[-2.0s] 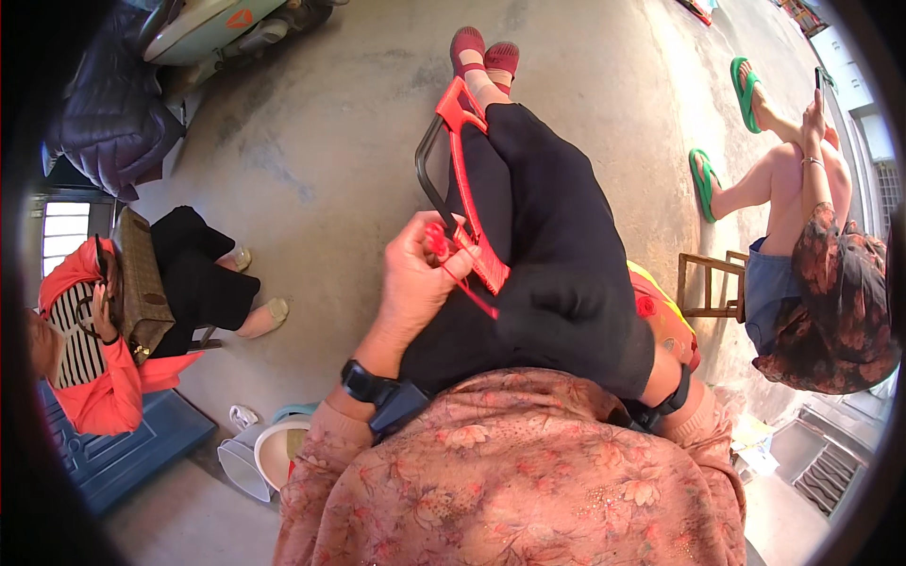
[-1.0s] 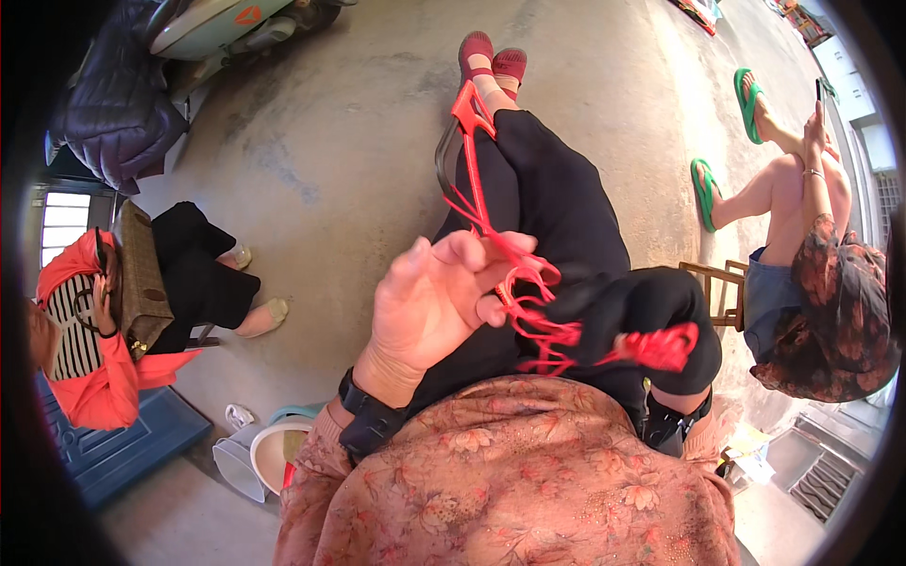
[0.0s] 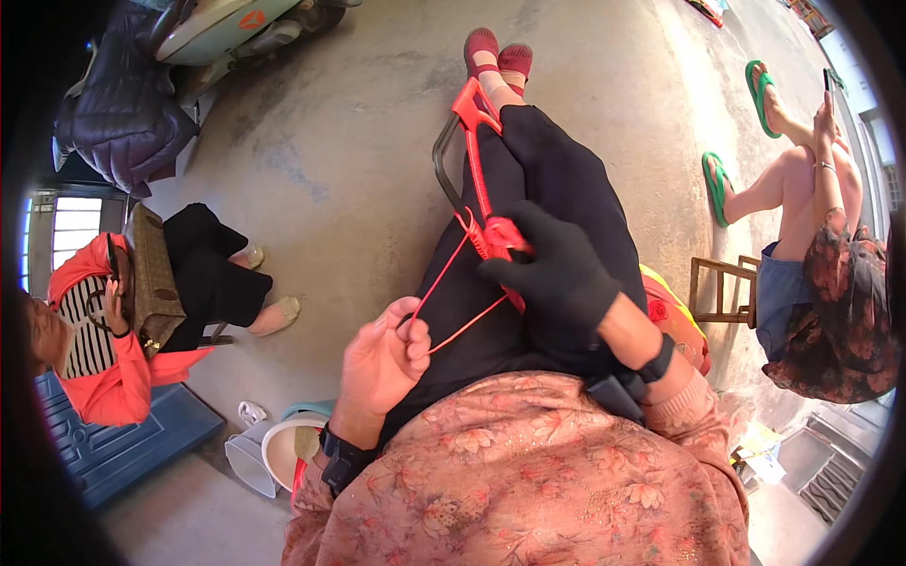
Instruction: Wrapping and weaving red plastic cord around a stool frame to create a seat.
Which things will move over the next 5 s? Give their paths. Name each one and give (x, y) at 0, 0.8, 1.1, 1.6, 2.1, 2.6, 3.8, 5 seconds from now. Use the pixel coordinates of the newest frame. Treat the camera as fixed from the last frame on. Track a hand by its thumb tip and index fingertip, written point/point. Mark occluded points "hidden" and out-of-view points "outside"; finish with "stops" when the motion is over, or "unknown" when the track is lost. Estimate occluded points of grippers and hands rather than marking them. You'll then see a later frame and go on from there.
red plastic cord bundle: (501, 241) (542, 206) (448, 210) (353, 391) (347, 292) (442, 246) (633, 320) (428, 218)
left hand: (377, 313)/(412, 303) (397, 220)/(409, 184) (448, 226)/(457, 208) (325, 379)/(333, 378) (343, 272)/(345, 263) (424, 235)/(419, 218) (377, 262)/(409, 281) (419, 220)/(428, 209)
right hand: (495, 259)/(503, 221) (539, 180)/(544, 164) (485, 203)/(480, 190) (453, 267)/(436, 218) (519, 335)/(510, 319) (591, 242)/(577, 231) (617, 254)/(594, 220) (514, 212)/(516, 179)

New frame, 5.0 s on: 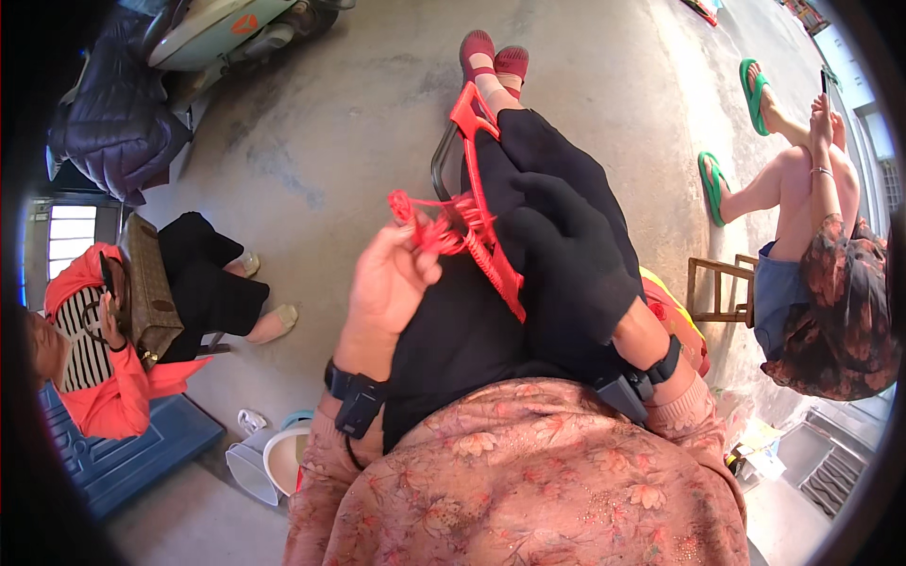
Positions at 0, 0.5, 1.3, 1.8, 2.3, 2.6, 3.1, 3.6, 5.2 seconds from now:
red plastic cord bundle: (429, 229) (350, 412) (385, 242) (459, 214) (616, 347) (537, 295) (612, 181) (400, 242) (463, 238)
left hand: (420, 231)/(429, 219) (329, 384)/(362, 374) (361, 245)/(367, 223) (449, 220)/(455, 214) (424, 258)/(462, 270) (414, 295)/(429, 310) (389, 230)/(407, 205) (368, 227)/(387, 219) (466, 239)/(466, 229)
right hand: (518, 223)/(518, 188) (464, 332)/(442, 305) (537, 242)/(528, 239) (469, 211)/(474, 202) (615, 298)/(603, 252) (545, 235)/(532, 241) (627, 149)/(619, 140) (511, 199)/(519, 168) (477, 208)/(469, 197)

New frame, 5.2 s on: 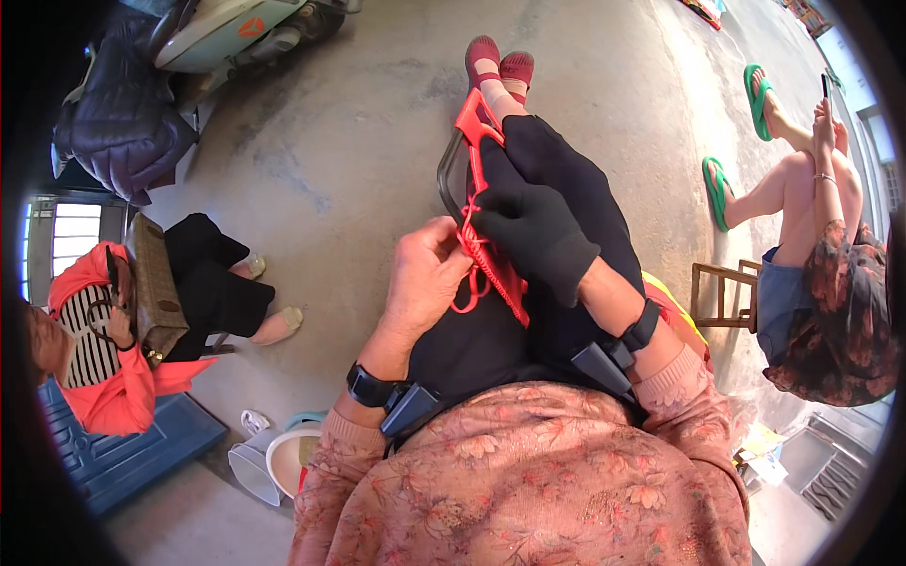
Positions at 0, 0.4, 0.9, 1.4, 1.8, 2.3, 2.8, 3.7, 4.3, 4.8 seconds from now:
red plastic cord bundle: (469, 243) (651, 256) (529, 266) (544, 246) (444, 208) (314, 466) (449, 270) (483, 188) (553, 286) (516, 276)
left hand: (472, 244)/(472, 234) (463, 311)/(523, 316) (356, 327)/(394, 310) (345, 330)/(372, 303) (440, 221)/(453, 204) (256, 458)/(289, 456) (474, 259)/(456, 238) (437, 224)/(437, 210) (382, 299)/(415, 288) (408, 265)/(421, 251)
right hand: (483, 214)/(475, 202) (684, 196)/(668, 166) (521, 230)/(521, 230) (545, 192)/(542, 189) (488, 200)/(485, 185) (444, 279)/(431, 260) (530, 314)/(525, 324) (508, 192)/(504, 181) (532, 232)/(525, 232) (491, 295)/(508, 251)

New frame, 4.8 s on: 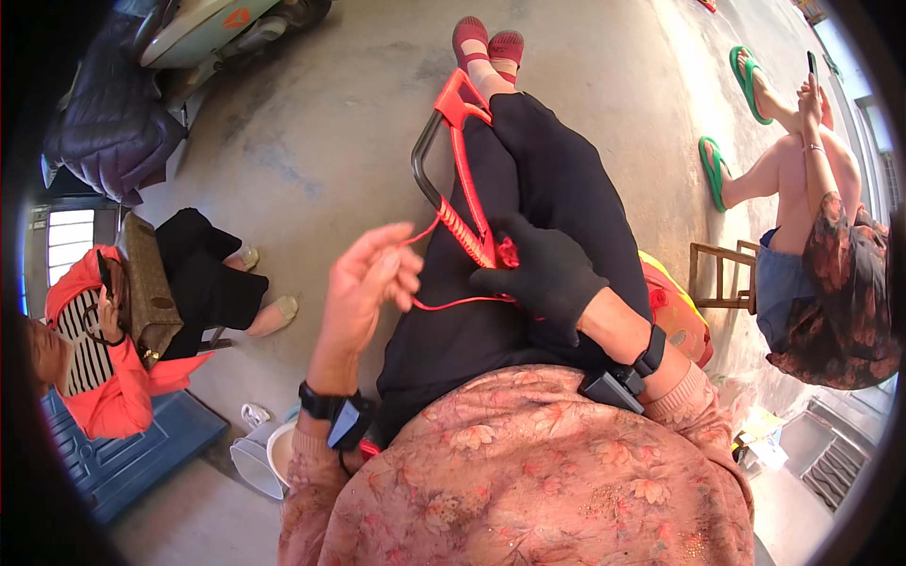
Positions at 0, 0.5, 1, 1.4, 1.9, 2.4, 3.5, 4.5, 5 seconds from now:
red plastic cord bundle: (507, 255) (495, 263) (510, 260) (655, 183) (481, 181) (333, 267) (359, 168) (532, 255) (515, 145)
left hand: (395, 247)/(409, 232) (438, 239)/(445, 223) (477, 235)/(467, 256) (429, 283)/(451, 310) (462, 203)/(471, 179) (269, 261)/(303, 267) (358, 188)/(362, 174) (420, 310)/(432, 321) (422, 190)/(431, 158)
right hand: (481, 275)/(499, 229) (478, 287)/(498, 245) (505, 277)/(516, 245) (690, 153)/(670, 140) (486, 178)/(488, 160) (493, 213)/(476, 148) (513, 155)/(513, 121) (519, 227)/(496, 226) (527, 139)/(521, 131)

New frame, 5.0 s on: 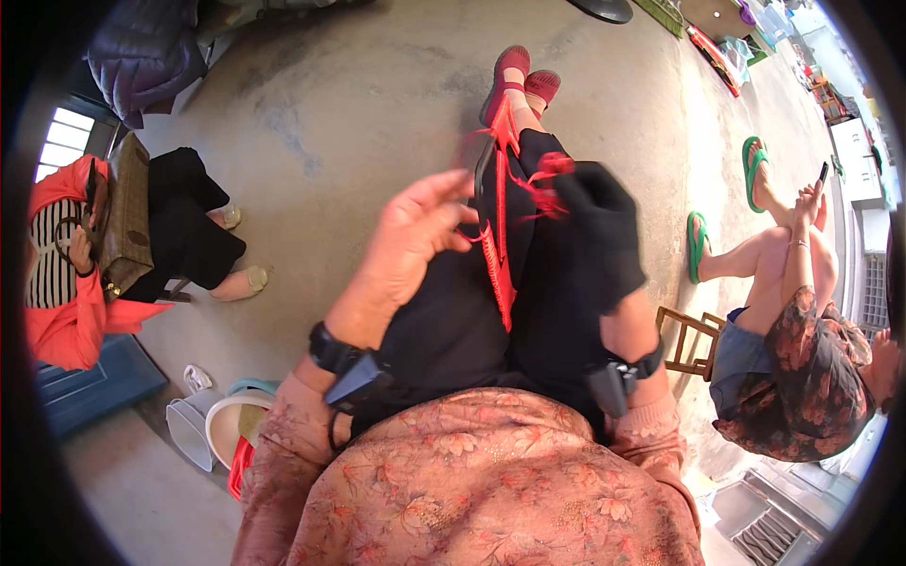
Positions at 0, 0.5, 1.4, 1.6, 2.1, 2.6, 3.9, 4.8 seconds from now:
red plastic cord bundle: (546, 184) (363, 248) (462, 236) (388, 182) (518, 232) (683, 296) (398, 211) (471, 269)
left hand: (454, 201)/(469, 173) (321, 211)/(339, 238) (463, 226)/(454, 209) (393, 177)/(397, 165) (451, 241)/(461, 243) (347, 216)/(409, 214) (387, 194)/(409, 198) (482, 250)/(468, 240)
right hand: (560, 182)/(554, 173) (516, 212)/(529, 178) (597, 292)/(589, 258) (573, 185)/(573, 166) (552, 231)/(550, 215) (635, 238)/(627, 219) (533, 207)/(550, 172) (565, 344)/(556, 320)

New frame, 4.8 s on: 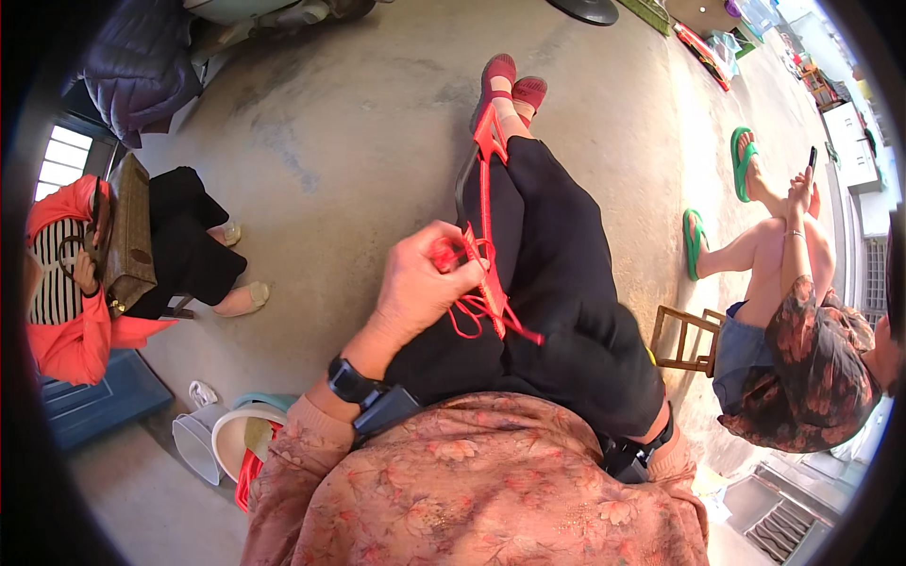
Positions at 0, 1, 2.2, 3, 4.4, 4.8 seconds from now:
red plastic cord bundle: (459, 276) (502, 200) (485, 198) (322, 283) (598, 255) (480, 255)
left hand: (471, 257)/(458, 248) (394, 188)/(445, 199) (453, 212)/(466, 188) (301, 254)/(333, 258) (433, 228)/(467, 239) (398, 254)/(417, 266)
right hand: (550, 344)/(540, 321) (535, 207)/(528, 184) (519, 214)/(517, 193) (484, 300)/(479, 284) (619, 236)/(600, 211) (468, 252)/(477, 238)

